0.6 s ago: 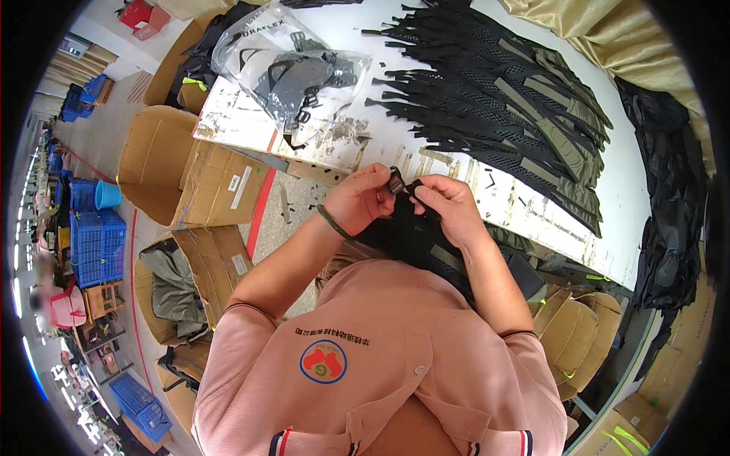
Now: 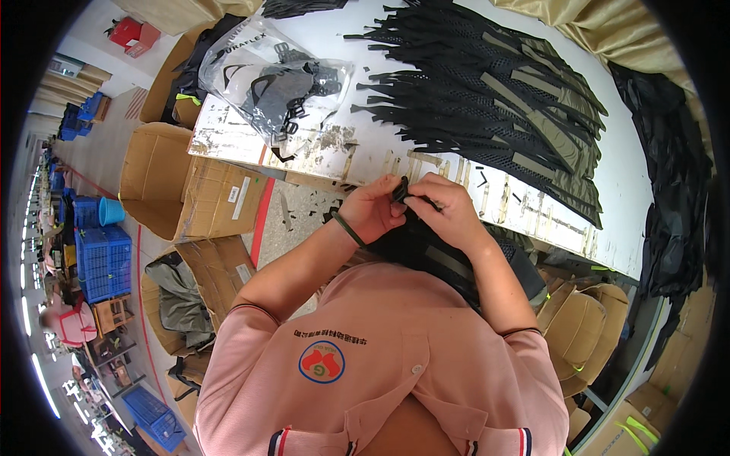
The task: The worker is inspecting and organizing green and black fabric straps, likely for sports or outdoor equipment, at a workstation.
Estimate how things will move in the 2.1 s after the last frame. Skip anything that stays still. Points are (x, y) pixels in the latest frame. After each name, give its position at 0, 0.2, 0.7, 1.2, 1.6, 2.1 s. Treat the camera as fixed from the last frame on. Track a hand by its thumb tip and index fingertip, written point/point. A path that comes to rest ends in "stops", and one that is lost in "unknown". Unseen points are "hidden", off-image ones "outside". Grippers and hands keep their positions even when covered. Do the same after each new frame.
right hand: (413, 203)/(411, 196) (412, 199)/(410, 194) (411, 191)/(406, 190) (411, 194)/(407, 191) (410, 198)/(413, 193) (415, 197)/(415, 178)

